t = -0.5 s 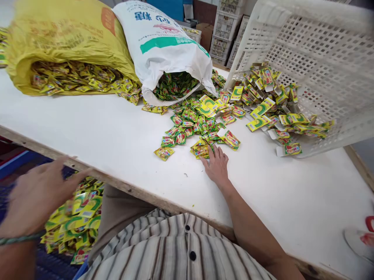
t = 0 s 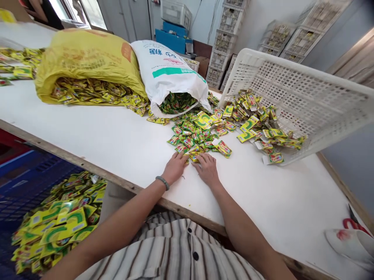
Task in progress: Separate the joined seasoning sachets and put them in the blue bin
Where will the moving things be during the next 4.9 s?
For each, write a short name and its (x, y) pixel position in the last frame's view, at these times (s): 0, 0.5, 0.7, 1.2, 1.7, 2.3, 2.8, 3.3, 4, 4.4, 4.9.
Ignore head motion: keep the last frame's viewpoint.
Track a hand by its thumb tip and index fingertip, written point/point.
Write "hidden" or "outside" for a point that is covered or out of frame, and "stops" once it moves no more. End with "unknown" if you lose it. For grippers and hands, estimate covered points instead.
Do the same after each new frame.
small yellow-green carton: (223, 148) (223, 148) (223, 148) (223, 148) (223, 148) (223, 148) (215, 157) (203, 150) (201, 166) stops
yellow sachet: hidden hidden hidden (214, 157) (208, 159) (226, 155) (229, 154) (214, 156) (214, 160) (217, 155) (211, 155)
yellow sachet: (174, 160) (183, 162) (183, 160) (181, 157) stops
left hand: (187, 162)/(190, 157) (186, 164)/(186, 161) (186, 163)/(185, 158) (181, 146)/(177, 146) (207, 155)/(204, 159) (215, 147)/(215, 145) (209, 152)/(220, 150) (207, 147)/(203, 146) (207, 158)/(205, 162) (209, 158)/(206, 158) (209, 157)/(207, 158)
right hand: (194, 164)/(196, 156) (196, 163)/(197, 157) (201, 160)/(199, 156) (213, 156)/(212, 155) (209, 157)/(209, 156) (222, 152)/(222, 154) (224, 153)/(226, 150) (211, 153)/(211, 152) (211, 161)/(212, 161) (215, 153)/(217, 156) (212, 154)/(211, 159)

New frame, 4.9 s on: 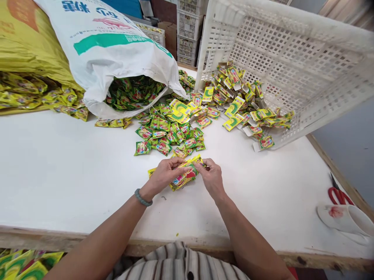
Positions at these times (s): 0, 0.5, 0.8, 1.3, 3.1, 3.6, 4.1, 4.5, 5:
small yellow-green carton: (183, 177) (184, 175) (184, 174) (182, 171) (167, 179) hidden hidden hidden hidden
small yellow-green carton: hidden hidden hidden hidden hidden hidden (208, 142) (202, 153) (197, 149)
small yellow-green carton: hidden hidden hidden hidden hidden hidden (240, 156) (237, 159) (232, 164)
right hand: (195, 162)/(196, 166) (195, 163)/(196, 165) (196, 162)/(191, 167) (192, 165)/(190, 162) (179, 170)/(172, 162) (269, 126)/(269, 129) (213, 144)/(216, 139) (203, 163)/(200, 141) (201, 152)/(205, 154)

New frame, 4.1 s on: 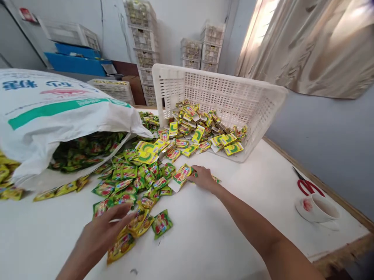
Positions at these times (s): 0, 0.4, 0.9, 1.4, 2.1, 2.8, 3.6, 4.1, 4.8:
small yellow-green carton: (182, 175) (177, 190) (165, 191) (117, 225) (131, 240) (119, 244) (112, 236) (116, 235) (131, 248)
small yellow-green carton: (215, 180) (211, 185) (205, 193) stops
green sachet: (162, 223) (162, 223) (162, 223) (169, 217) (146, 208) (136, 214) hidden hidden hidden
yellow sachet: hidden hidden hidden hidden hidden (134, 244) (146, 232) (153, 224) (158, 209)
left hand: (134, 214)/(131, 211) (141, 214)/(142, 212) (143, 211)/(148, 210) (121, 212)/(122, 204) (137, 222)/(143, 212) (130, 224)/(136, 213) (121, 216)/(118, 212) (122, 216)/(120, 215) (142, 226)/(145, 222)
right hand: (186, 176)/(190, 169) (180, 201)/(172, 177) (168, 195)/(175, 194) (165, 218)/(170, 212) (147, 202)/(157, 199) (136, 208)/(152, 206) (144, 221)/(152, 222) (143, 220)/(152, 221) (154, 212)/(160, 203)

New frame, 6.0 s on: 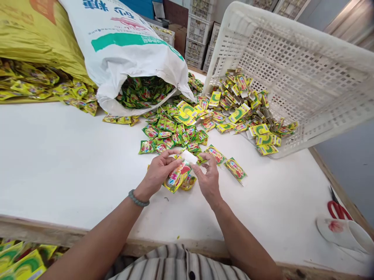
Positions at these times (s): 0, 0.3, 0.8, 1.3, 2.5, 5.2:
left hand: (185, 160)/(181, 154) (189, 168)/(187, 157) (187, 165)/(185, 161) (187, 167)/(179, 159) (185, 165)/(182, 158) unknown
right hand: (191, 166)/(196, 158) (191, 165)/(195, 159) (186, 169)/(183, 165) (187, 168)/(184, 165) (183, 175)/(181, 160) (203, 162)/(200, 157)

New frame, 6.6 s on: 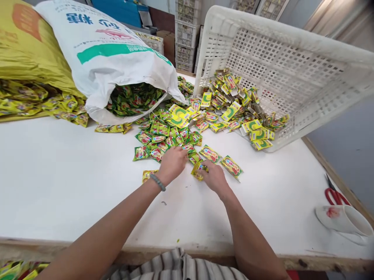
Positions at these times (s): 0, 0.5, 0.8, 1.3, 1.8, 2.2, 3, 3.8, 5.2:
small yellow-green carton: (210, 154) (210, 154) (210, 154) (210, 154) (210, 154) (210, 154) (186, 164) (184, 174) (182, 177)
yellow sachet: (199, 170) (211, 159) (209, 154) (190, 168) (215, 157) (207, 162) (217, 155) (209, 161) (196, 161)
green sachet: hidden hidden (193, 158) (183, 176) (209, 160) (202, 170) (206, 156) (198, 163) hidden
left hand: (187, 158)/(187, 159) (196, 164)/(202, 159) (190, 156)/(193, 152) (192, 167)/(188, 160) (188, 161)/(182, 159) (187, 163)/(184, 151) (185, 162)/(184, 157) (190, 169)/(189, 166) (192, 172)/(192, 165)
right hand: (198, 170)/(200, 169) (213, 158)/(213, 160) (211, 154)/(210, 157) (190, 166)/(190, 166) (210, 157)/(214, 155) (202, 166)/(205, 163) (211, 152)/(212, 151) (203, 160)/(203, 159) (196, 163)/(199, 166)

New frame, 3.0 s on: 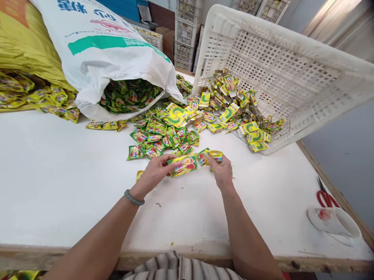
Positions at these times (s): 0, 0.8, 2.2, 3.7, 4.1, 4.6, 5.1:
small yellow-green carton: (183, 165) (181, 175) (179, 179) (178, 175) (176, 179) (175, 179) (171, 179)
yellow sachet: (215, 157) (206, 163) (194, 162) hidden hidden hidden hidden
green sachet: (203, 157) (195, 164) hidden hidden hidden hidden hidden
left hand: (182, 164)/(180, 158) (187, 171)/(186, 167) (189, 174)/(189, 166) (186, 165)/(181, 157) (185, 167)/(177, 160) (183, 166)/(178, 160) (180, 165)/(176, 160)
right hand: (209, 154)/(210, 152) (200, 162)/(201, 160) (193, 164)/(196, 167) (189, 166)/(188, 157) (186, 168)/(184, 167) (189, 169)/(185, 165) (186, 171)/(181, 164)

